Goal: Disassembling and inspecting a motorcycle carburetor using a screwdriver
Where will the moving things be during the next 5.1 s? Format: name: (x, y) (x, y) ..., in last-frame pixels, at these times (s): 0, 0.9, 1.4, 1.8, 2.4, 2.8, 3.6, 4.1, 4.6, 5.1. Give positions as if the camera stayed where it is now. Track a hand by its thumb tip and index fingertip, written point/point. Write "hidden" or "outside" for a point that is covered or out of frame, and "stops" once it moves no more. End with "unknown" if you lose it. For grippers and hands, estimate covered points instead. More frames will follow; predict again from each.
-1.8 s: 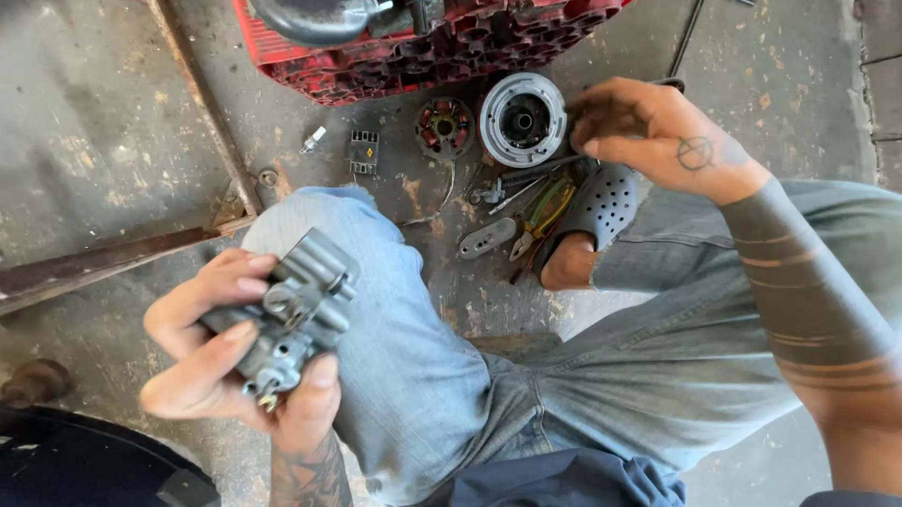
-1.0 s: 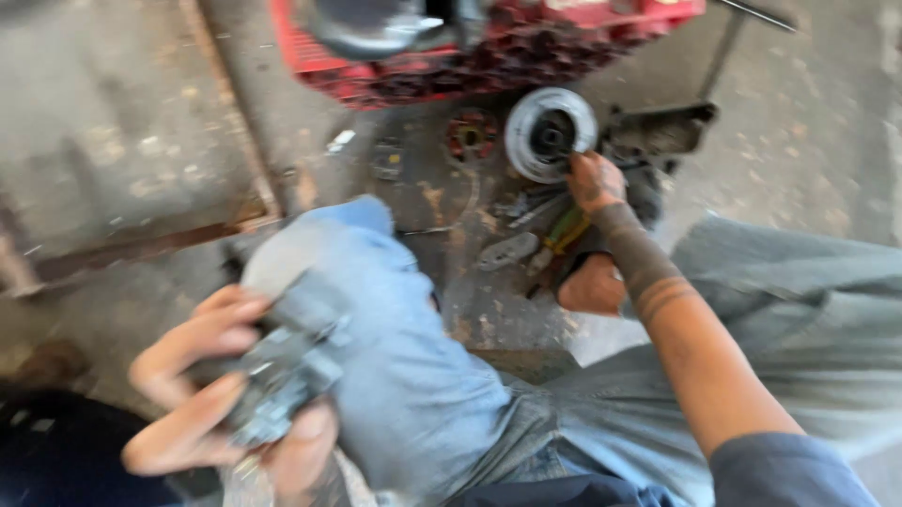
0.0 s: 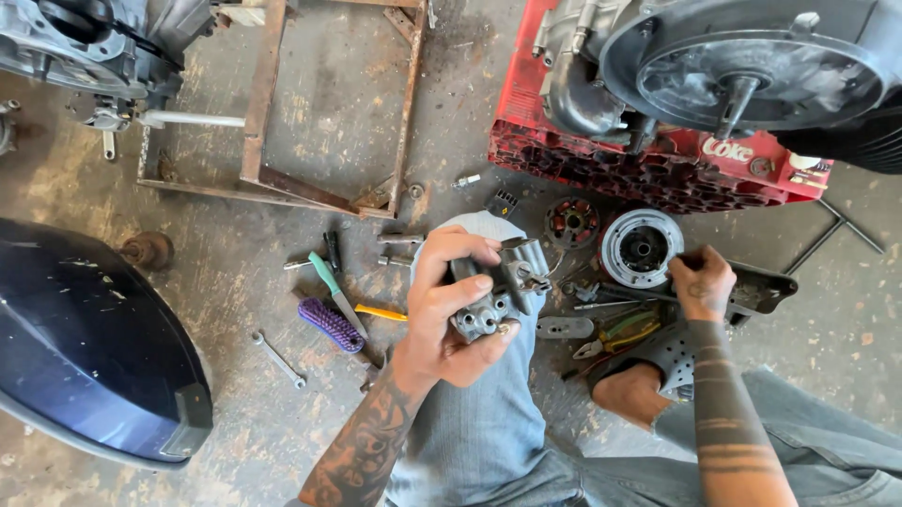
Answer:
grey metal carburetor: (498, 287) (496, 276) (489, 280) (463, 288) (472, 291) (467, 293) (466, 291) (475, 288) (483, 288) (490, 286)
left hand: (518, 327)/(495, 284) (515, 314)/(492, 270) (515, 313)/(490, 270) (502, 315)/(472, 270) (515, 318)/(481, 273) (509, 320)/(478, 274) (502, 325)/(476, 284) (507, 326)/(488, 300) (506, 316)/(491, 298) (509, 313)/(494, 292)
right hand: (674, 262)/(684, 262) (518, 295)/(523, 282) (529, 295)/(497, 286) (514, 301)/(485, 290) (521, 304)/(508, 298) (525, 316)/(500, 304) (519, 333)/(495, 310) (519, 349)/(494, 315) (525, 338)/(499, 304) (527, 314)/(506, 300)

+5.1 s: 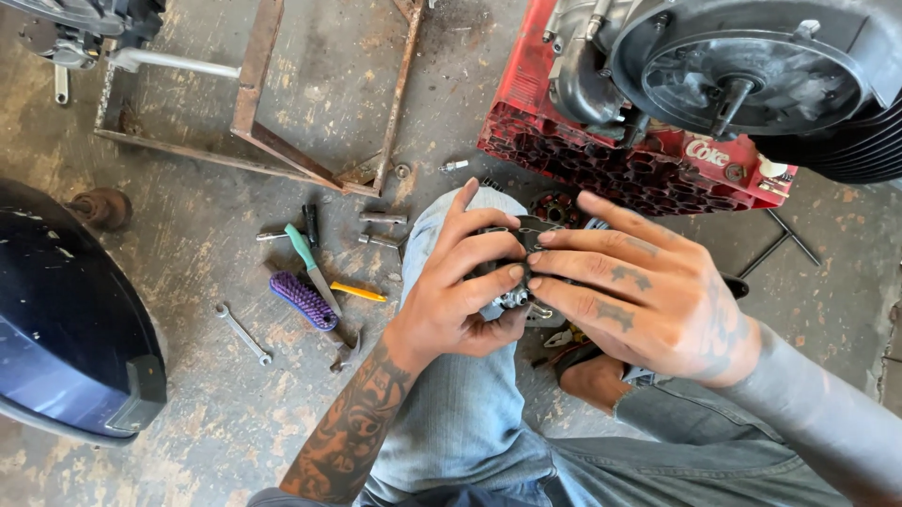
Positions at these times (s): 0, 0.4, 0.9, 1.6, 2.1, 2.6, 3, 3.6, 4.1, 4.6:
grey metal carburetor: (517, 266) (517, 265) (507, 273) (499, 271) (485, 285) (485, 288) (495, 292) stops
left hand: (526, 298)/(525, 271) (525, 308)/(524, 274) (514, 310)/(513, 280) (508, 294)/(494, 280) (493, 317)/(488, 298) (495, 320)/(483, 301) (504, 318)/(492, 302) (504, 323)/(498, 301) (499, 318)/(498, 293) (503, 315)/(503, 289)
right hand: (554, 296)/(538, 280) (562, 295)/(539, 278) (535, 292)/(522, 282) (525, 288)/(517, 281) (521, 316)/(500, 303) (528, 333)/(498, 306) (524, 313)/(504, 296) (525, 312)/(508, 304) (523, 312)/(509, 296) (524, 316)/(513, 294)

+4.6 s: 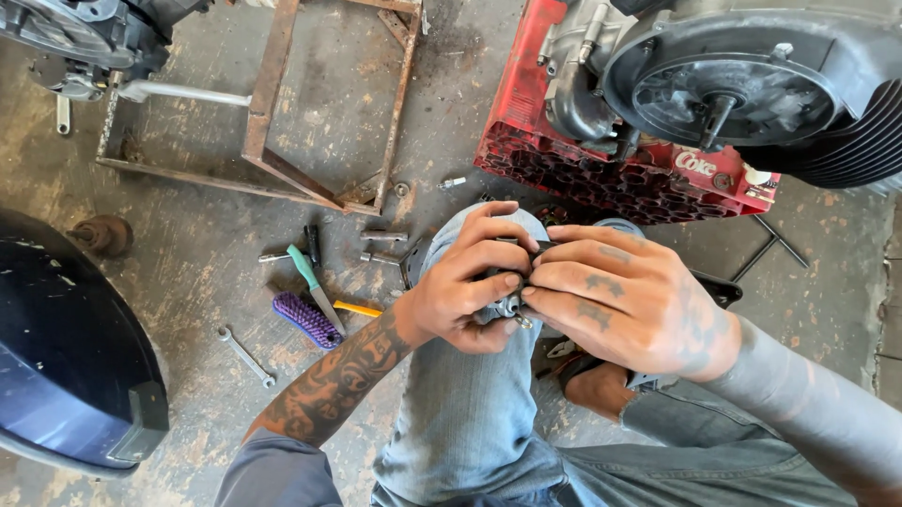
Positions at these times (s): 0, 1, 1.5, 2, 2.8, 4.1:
grey metal carburetor: (510, 287) (495, 279) (495, 279) (506, 276) (515, 278) (518, 268)
left hand: (518, 315)/(519, 287) (510, 309)/(503, 276) (503, 309)/(514, 275) (509, 316)/(522, 270) stops
right hand: (540, 313)/(530, 292) (510, 303)/(512, 289) (509, 307)/(507, 294) (529, 300)/(520, 286) (530, 305)/(536, 294) (526, 307)/(541, 289)

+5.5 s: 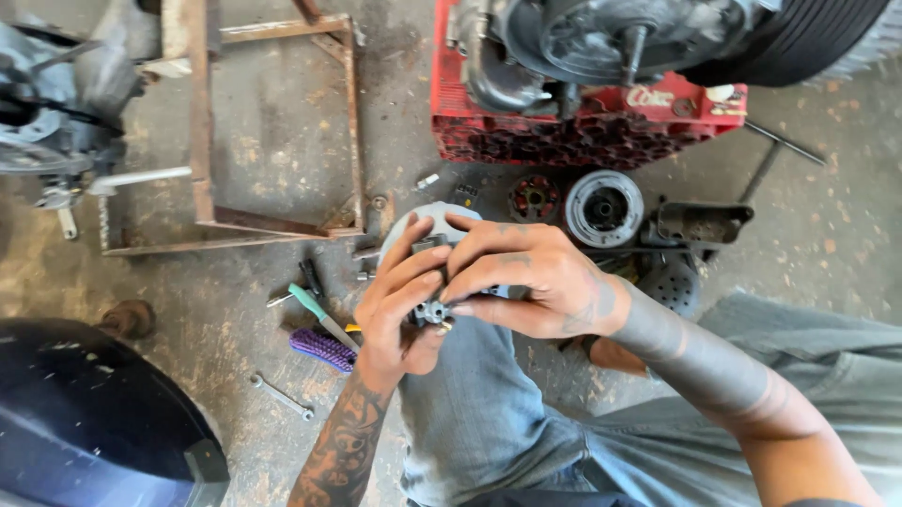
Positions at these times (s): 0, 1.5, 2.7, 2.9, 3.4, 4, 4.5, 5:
grey metal carburetor: (437, 282) (475, 273) (489, 267) (493, 269) (501, 263) (500, 271) (492, 276) (495, 277)
left hand: (446, 325)/(441, 272) (469, 304)/(459, 263) (490, 311)/(481, 275) (502, 316)/(489, 274) (499, 317)/(492, 276) (498, 320)/(494, 286) (488, 325)/(487, 293) (489, 333)/(488, 315)
right hand: (455, 304)/(450, 300) (491, 300)/(500, 275) (604, 250)/(612, 242) (600, 252)/(616, 240) (609, 248)/(621, 241) (603, 242)/(608, 233) (600, 244)/(601, 234) (599, 241)/(611, 230)

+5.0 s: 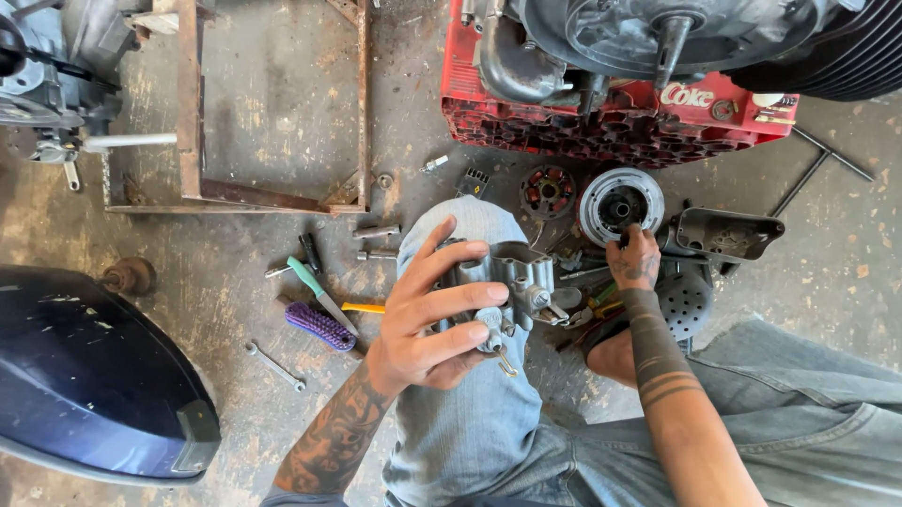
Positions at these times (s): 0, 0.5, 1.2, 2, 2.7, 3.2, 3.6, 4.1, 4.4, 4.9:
grey metal carburetor: (505, 293) (503, 289) (512, 297) (512, 287) (503, 284) (517, 284) (523, 283) stops
small metal screw: hidden hidden (655, 205) (525, 320) (496, 321) (524, 317) stops
left hand: (493, 353)/(493, 336) (493, 345)/(495, 330) (506, 349)/(486, 342) (523, 315)/(485, 301) (528, 314)/(485, 307) (539, 318)/(507, 305) (540, 322)/(525, 302) stops
right hand: (614, 242)/(627, 232) (617, 231)/(624, 229) (664, 193)/(661, 183) (545, 341)/(533, 322) (512, 336)/(500, 316) (541, 329)/(535, 313) (540, 327)/(532, 312) (543, 333)/(538, 318) (537, 320)/(539, 311) (537, 318)/(540, 307)

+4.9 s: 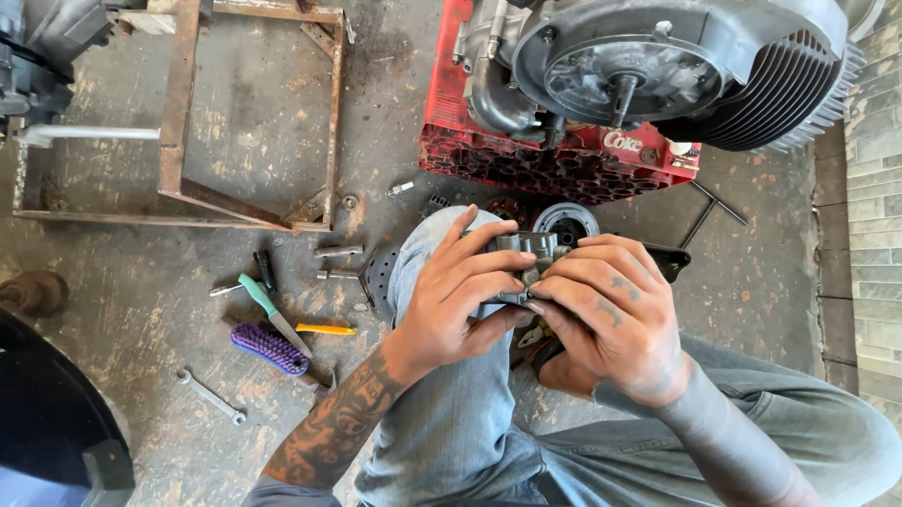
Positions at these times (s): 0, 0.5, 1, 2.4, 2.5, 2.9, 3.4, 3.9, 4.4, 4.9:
grey metal carburetor: (524, 266) (519, 263) (519, 264) (526, 264) (527, 265) (527, 270) (522, 264) (596, 285) (711, 305) (610, 313)
small metal screw: (528, 297) (527, 292) (531, 284) (539, 285) (538, 286) (545, 290) hidden hidden hidden hidden
left hand: (533, 312)/(521, 286) (529, 305)/(523, 282) (537, 302)/(522, 274) (541, 287)/(535, 220) (538, 288)/(534, 221) (538, 287)/(536, 221) (533, 288)/(518, 222) (595, 316)/(605, 260) (658, 365)/(737, 276) (630, 353)/(623, 272)
right hand: (532, 300)/(538, 286) (534, 296)/(536, 285) (537, 291)/(544, 276) (541, 285)/(548, 282) (536, 279)/(547, 282) (548, 293)/(550, 279) (542, 280)/(550, 270) (553, 360)/(615, 261) (664, 339)/(730, 261) (600, 359)/(622, 272)

